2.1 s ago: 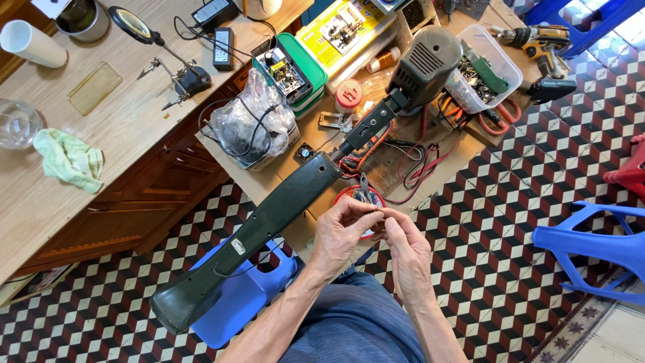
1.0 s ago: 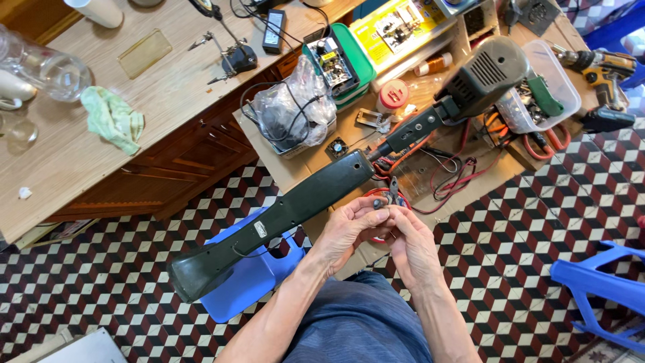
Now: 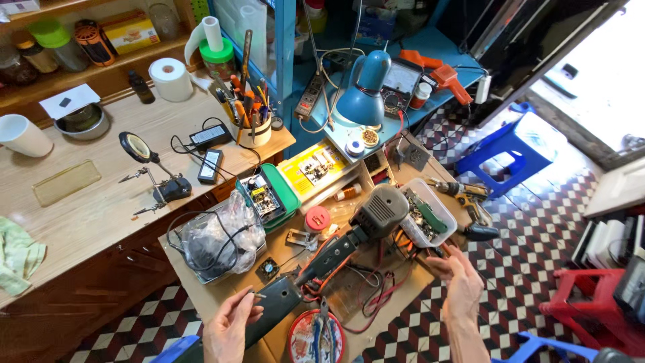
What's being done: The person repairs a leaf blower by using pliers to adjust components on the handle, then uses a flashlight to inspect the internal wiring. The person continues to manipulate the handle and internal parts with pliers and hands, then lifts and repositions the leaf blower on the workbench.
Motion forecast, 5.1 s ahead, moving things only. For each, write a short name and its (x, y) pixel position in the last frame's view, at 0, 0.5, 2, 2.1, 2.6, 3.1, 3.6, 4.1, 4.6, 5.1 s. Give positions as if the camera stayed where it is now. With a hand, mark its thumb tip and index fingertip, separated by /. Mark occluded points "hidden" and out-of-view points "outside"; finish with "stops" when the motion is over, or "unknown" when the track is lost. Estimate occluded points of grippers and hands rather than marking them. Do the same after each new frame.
small bolt with black knob: (256, 296) (279, 296) (243, 319) (248, 316) (277, 288) (302, 268) (325, 249) (349, 230) (328, 217) hidden
left hand: (246, 300)/(249, 291) (275, 299)/(272, 292) (250, 315)/(242, 322) (253, 314)/(245, 321) (281, 289)/(274, 289) (291, 270)/(288, 268) (334, 266)/(327, 264) (348, 236)/(336, 234) (312, 207)/(319, 207) (309, 209)/(311, 209)
right hand: (445, 258)/(442, 244) (448, 221)/(456, 210) (357, 315)/(355, 293) (353, 321)/(352, 292) (327, 294)/(326, 275) (326, 270)/(322, 252) (361, 264)/(358, 246) (401, 208)/(390, 205) (371, 157)/(355, 144) outside

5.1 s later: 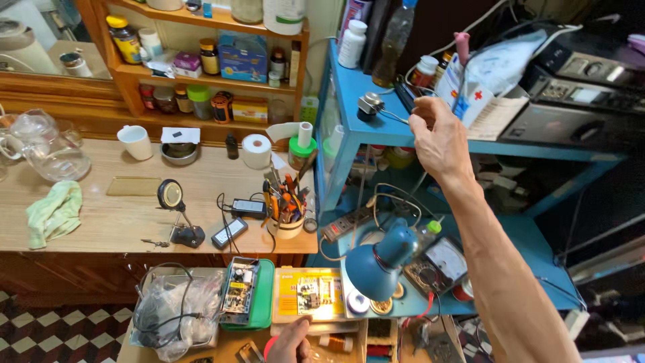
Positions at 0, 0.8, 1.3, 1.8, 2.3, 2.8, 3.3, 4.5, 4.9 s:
black and silver headlamp: (370, 106) (370, 106) (350, 83) (364, 283) (355, 357) outside (385, 350) (359, 121) (360, 93)
left hand: (299, 323)/(305, 322) (359, 124)/(334, 96) (358, 97)/(331, 85) (369, 278)/(366, 283) (343, 360)/(344, 342) outside outside/(380, 333) (351, 132)/(350, 105) (360, 100)/(346, 90)
right hand: (412, 115)/(418, 100) (516, 283)/(517, 279) (513, 297)/(510, 296) (367, 316)/(382, 269) outside/(369, 335) outside (397, 341)/(382, 346) (498, 320)/(497, 318) (472, 283)/(483, 273)

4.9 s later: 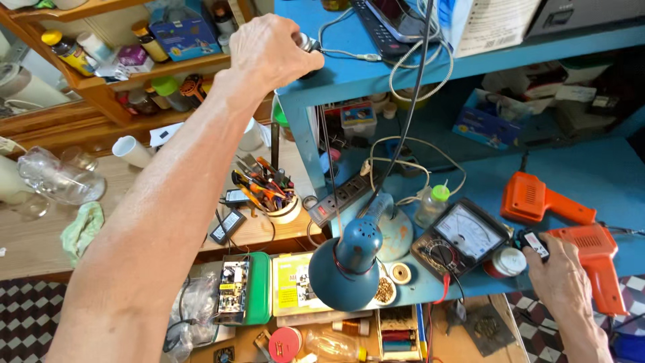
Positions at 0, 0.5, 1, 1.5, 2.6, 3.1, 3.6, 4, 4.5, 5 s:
black flashlight with white label: (533, 245) (572, 247) (440, 351) outside outside outside outside outside outside outside
left hand: (310, 58)/(292, 49) (292, 42)/(265, 47) (204, 320)/(211, 308) outside outside outside outside outside outside outside
right hand: (527, 251)/(545, 235) (570, 252)/(594, 237) unknown

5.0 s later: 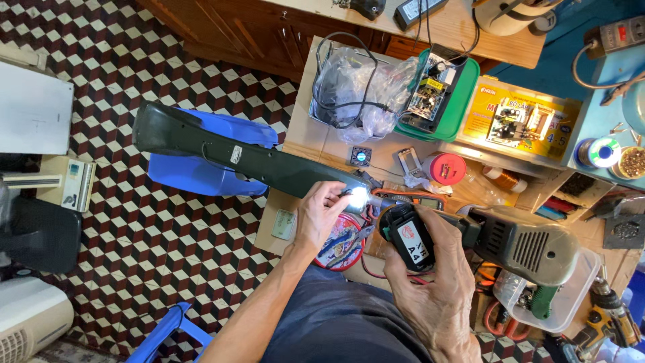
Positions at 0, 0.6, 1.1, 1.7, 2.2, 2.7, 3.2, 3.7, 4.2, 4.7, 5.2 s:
black flashlight with white label: (408, 237) (416, 235) (415, 236) (415, 235) (415, 236) (412, 237) (413, 238) (412, 238) (411, 238) (408, 238) (398, 226)
right hand: (395, 248)/(425, 206) (403, 242)/(435, 206) (399, 245)/(431, 207) (399, 245)/(431, 207) (398, 246)/(429, 207) (396, 247)/(429, 208) (395, 246)/(428, 208) (391, 247)/(425, 209) (391, 248)/(426, 208) (387, 247)/(421, 208) (382, 238)/(409, 200)

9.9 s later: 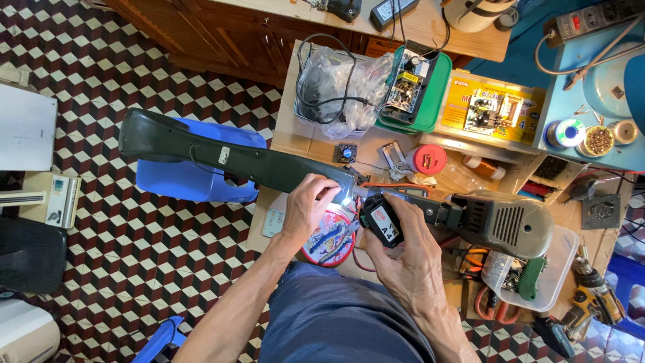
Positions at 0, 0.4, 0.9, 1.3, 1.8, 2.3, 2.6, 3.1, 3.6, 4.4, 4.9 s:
black flashlight with white label: (382, 221) (383, 221) (384, 220) (384, 220) (384, 218) (382, 220) (384, 219) (381, 221) (380, 221) (380, 223) (387, 248)
right hand: (367, 233)/(389, 194) (368, 233)/(390, 194) (370, 232)/(391, 193) (371, 233)/(391, 193) (371, 233)/(390, 192) (370, 233)/(390, 193) (372, 233)/(391, 193) (369, 234)/(390, 195) (368, 234)/(387, 195) (368, 235)/(388, 196) (371, 256)/(403, 226)

